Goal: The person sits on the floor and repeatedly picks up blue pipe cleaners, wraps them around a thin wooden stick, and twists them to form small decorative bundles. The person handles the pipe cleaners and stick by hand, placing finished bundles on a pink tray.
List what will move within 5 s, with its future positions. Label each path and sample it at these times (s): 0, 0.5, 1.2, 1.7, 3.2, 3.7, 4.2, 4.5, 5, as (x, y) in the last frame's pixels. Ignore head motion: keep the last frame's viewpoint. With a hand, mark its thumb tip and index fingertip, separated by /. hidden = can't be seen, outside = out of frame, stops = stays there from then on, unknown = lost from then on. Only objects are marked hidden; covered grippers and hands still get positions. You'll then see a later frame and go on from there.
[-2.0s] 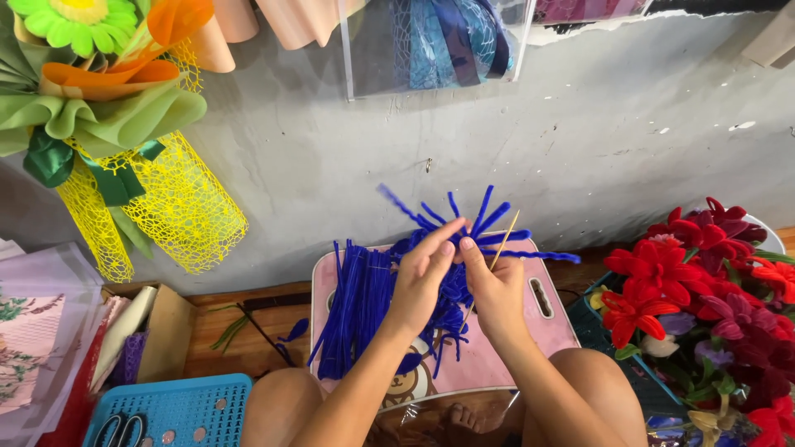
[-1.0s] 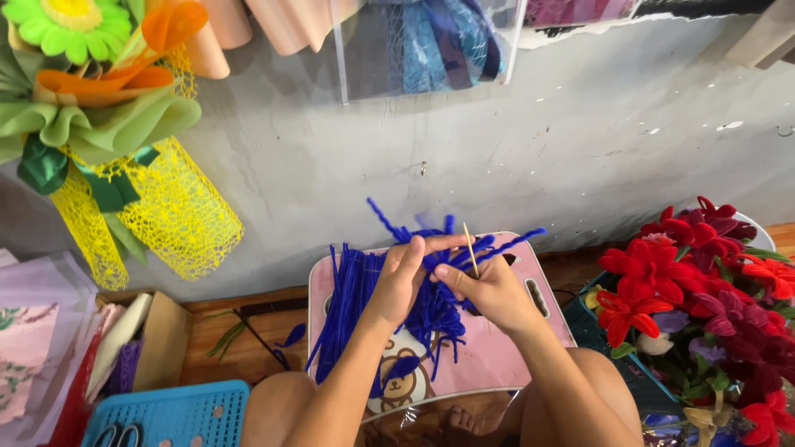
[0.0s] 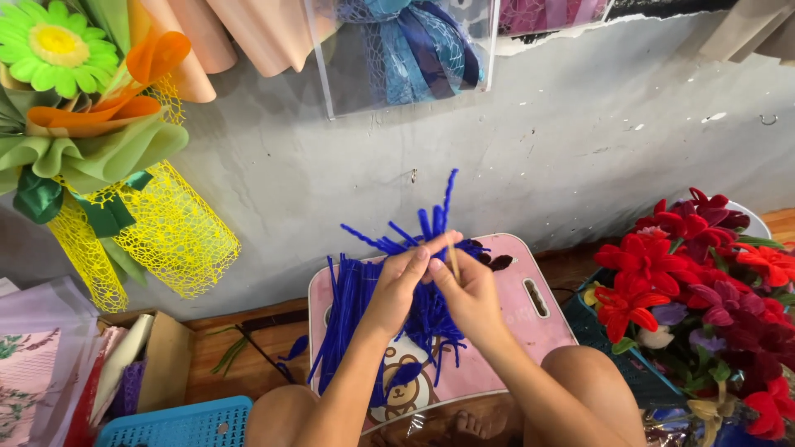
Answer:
thin wooden stick: (455, 267) (487, 264) (491, 265) (486, 270) (484, 267) (471, 278) (487, 274) stops
twisted blue pipe cleaner petal: (430, 241) (439, 257) (448, 265) (442, 269) (420, 258) (439, 289) (439, 254) (435, 257) (400, 246)
left hand: (428, 248)/(452, 231) (458, 285)/(465, 263) (465, 314)/(482, 301) (458, 305)/(473, 296) (440, 263)/(448, 244) (460, 333)/(471, 330) (451, 269)/(448, 239) (446, 253)/(447, 244) (412, 238)/(411, 231)
right hand: (438, 259)/(429, 266) (457, 246)/(452, 251) (449, 259)/(451, 264) (438, 272)/(440, 274) (451, 250)/(454, 278) (434, 279)/(437, 282) (460, 249)/(458, 256) (457, 255)/(454, 261) (451, 251)/(448, 248)

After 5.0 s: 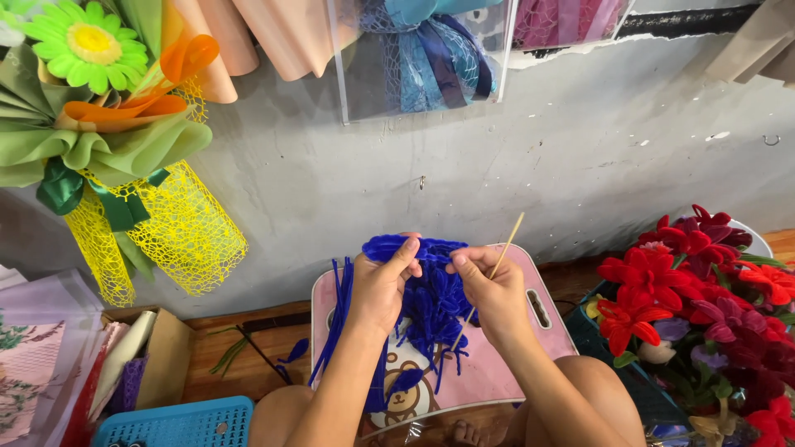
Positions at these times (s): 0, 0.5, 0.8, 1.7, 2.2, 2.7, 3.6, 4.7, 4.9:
thin wooden stick: (489, 281) (501, 270) (470, 285) (479, 265) (497, 264) (508, 257) (509, 274) (463, 281) (468, 264)
twisted blue pipe cleaner petal: (407, 250) (423, 260) (416, 255) (418, 265) (420, 258) (421, 259) (422, 257) (420, 259) (419, 275)
left hand: (420, 241)/(419, 235) (445, 266)/(440, 262) (437, 250)/(434, 247) (439, 278)/(436, 273) (448, 258)/(445, 252) (448, 261)/(444, 254) (436, 253)/(432, 248) (431, 255)/(429, 254) (435, 281)/(433, 273)
right hand: (457, 255)/(454, 253) (464, 254)/(466, 264) (436, 276)/(438, 275) (446, 275)/(450, 268) (459, 267)/(456, 270) (473, 252)/(471, 263) (477, 254)/(493, 270) (435, 266)/(434, 271) (437, 273)/(437, 278)

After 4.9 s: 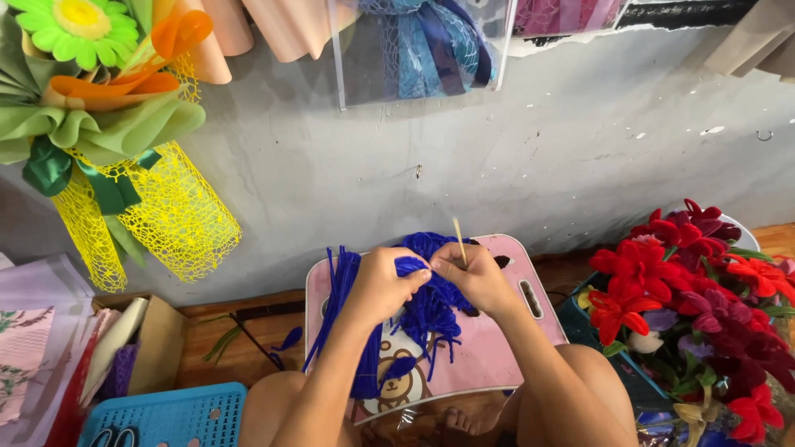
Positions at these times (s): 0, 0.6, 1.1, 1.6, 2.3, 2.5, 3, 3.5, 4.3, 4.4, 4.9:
thin wooden stick: (463, 255) (469, 273) (478, 271) (486, 271) (457, 302) (450, 299) (462, 282) (464, 283) (495, 264) (497, 262) (499, 255)
twisted blue pipe cleaner petal: (415, 266) (433, 244) (434, 260) (403, 246) (421, 266) (417, 269) (421, 244) (427, 243) (458, 249) stops
left hand: (431, 271)/(429, 263) (439, 241)/(440, 233) (432, 250)/(437, 253) (419, 240)/(419, 238) (431, 254)/(444, 254) (420, 243)/(433, 255) (434, 260)/(417, 279) (437, 262)/(419, 285) (453, 266)/(437, 290) (456, 264)/(438, 289) (459, 262)/(445, 286)
right hand: (433, 263)/(433, 268) (451, 247)/(443, 255) (435, 256)/(434, 254) (471, 255)/(436, 265) (423, 291)/(423, 320) (415, 293)/(425, 325) (432, 273)/(423, 288) (436, 278)/(430, 302) (464, 248)/(463, 263) (464, 250)/(464, 266) (445, 244)/(457, 267)

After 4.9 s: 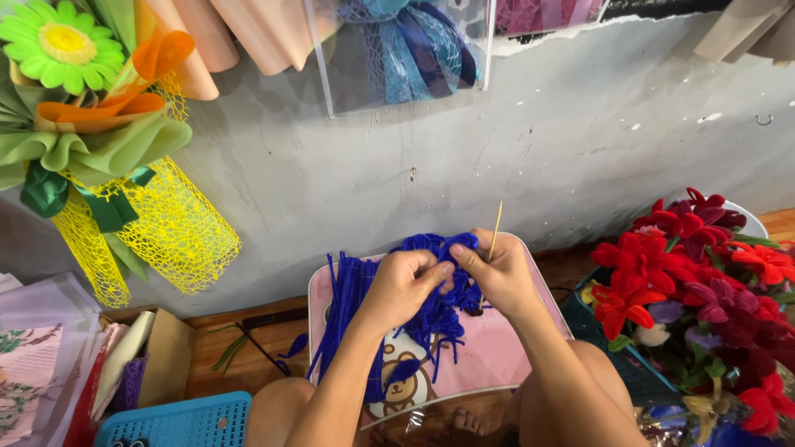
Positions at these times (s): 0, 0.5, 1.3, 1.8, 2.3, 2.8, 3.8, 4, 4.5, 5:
thin wooden stick: (492, 255) (459, 252) (388, 315) (410, 287) (410, 284) (401, 298) (480, 260) (458, 264) (483, 260) (482, 264)
twisted blue pipe cleaner petal: (457, 250) (432, 240) hidden hidden hidden hidden hidden hidden hidden hidden
bunch of blue pipe cleaners: (328, 318) (328, 320) (327, 322) (333, 319) (376, 282) (391, 296) (418, 286) (417, 326) (426, 270) (423, 269)
left hand: (453, 263)/(441, 288) (373, 235)/(377, 245) (329, 319)/(325, 322) (339, 331)/(337, 329) (380, 284)/(382, 287) (367, 242)/(380, 243) (421, 255)/(434, 256) (407, 244)/(421, 238) (423, 253)/(436, 254) (423, 258)/(439, 263)
right hand: (437, 246)/(450, 269) (430, 263)/(436, 279) (379, 331)/(378, 333) (399, 303)/(392, 306) (398, 297)/(406, 312) (399, 324)/(407, 334) (441, 249)/(443, 246) (414, 266)/(414, 261) (439, 249)/(441, 238) (432, 252)/(434, 237)

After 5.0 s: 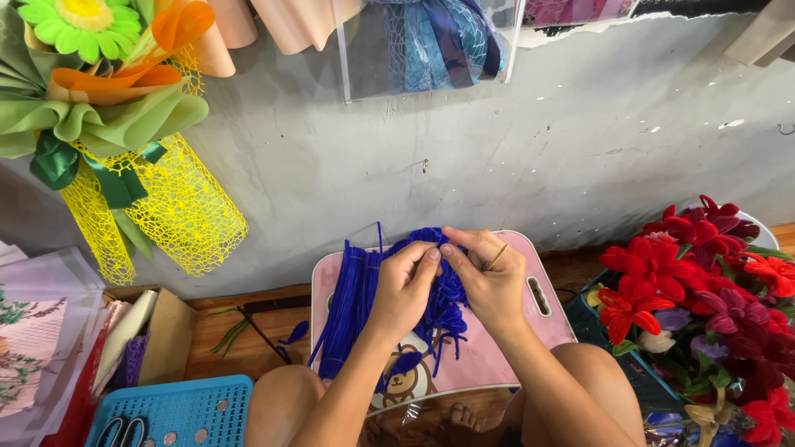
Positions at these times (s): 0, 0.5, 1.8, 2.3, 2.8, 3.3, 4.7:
thin wooden stick: (494, 261) (481, 263) (411, 289) (451, 258) (480, 265) (474, 257) (417, 248)
bunch of blue pipe cleaners: (437, 263) (435, 259) (392, 284) (339, 267) (430, 258) (428, 258) (412, 251)
left hand: (433, 251)/(449, 257) (430, 252)/(438, 272) (383, 227)/(391, 241) (233, 232)/(234, 236) (421, 249)/(429, 259) (417, 251)/(428, 265) (400, 246)/(423, 262)
right hand: (443, 246)/(447, 230) (440, 250)/(435, 240) (397, 290)/(393, 301) (424, 278)/(427, 286) (450, 247)/(442, 263) (438, 261)/(438, 254) (428, 271)/(419, 254)

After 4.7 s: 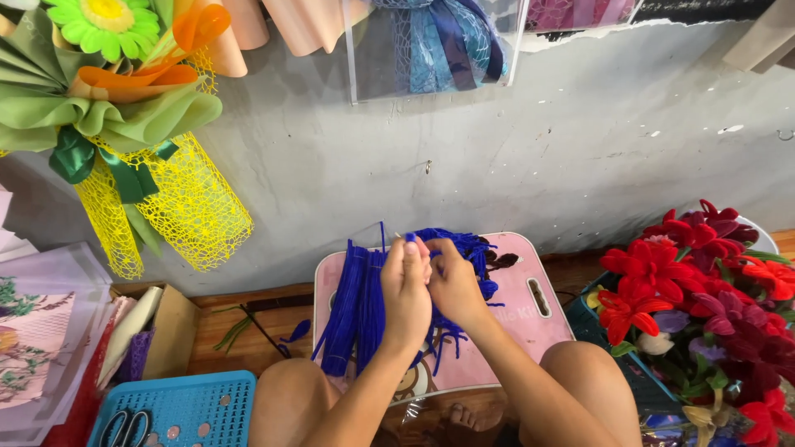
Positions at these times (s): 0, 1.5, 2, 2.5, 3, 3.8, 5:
thin wooden stick: (420, 246) (493, 275) (434, 265) (466, 250) (465, 253) (450, 262) (490, 279)
bunch of blue pipe cleaners: (415, 248) (350, 256) (373, 262) (430, 258) (433, 265) (409, 253) (452, 281)
left hand: (404, 242)/(426, 258) (302, 235)/(308, 234) (327, 238)/(333, 236) (425, 246)/(438, 253) (428, 258)/(436, 280) (393, 229)/(409, 236) (448, 280)/(444, 283)
right hand: (430, 269)/(421, 252) (492, 230)/(478, 231) (409, 266)/(410, 263) (441, 256)/(443, 255) (440, 259)/(443, 256) (423, 264)/(429, 255) (455, 277)/(453, 283)

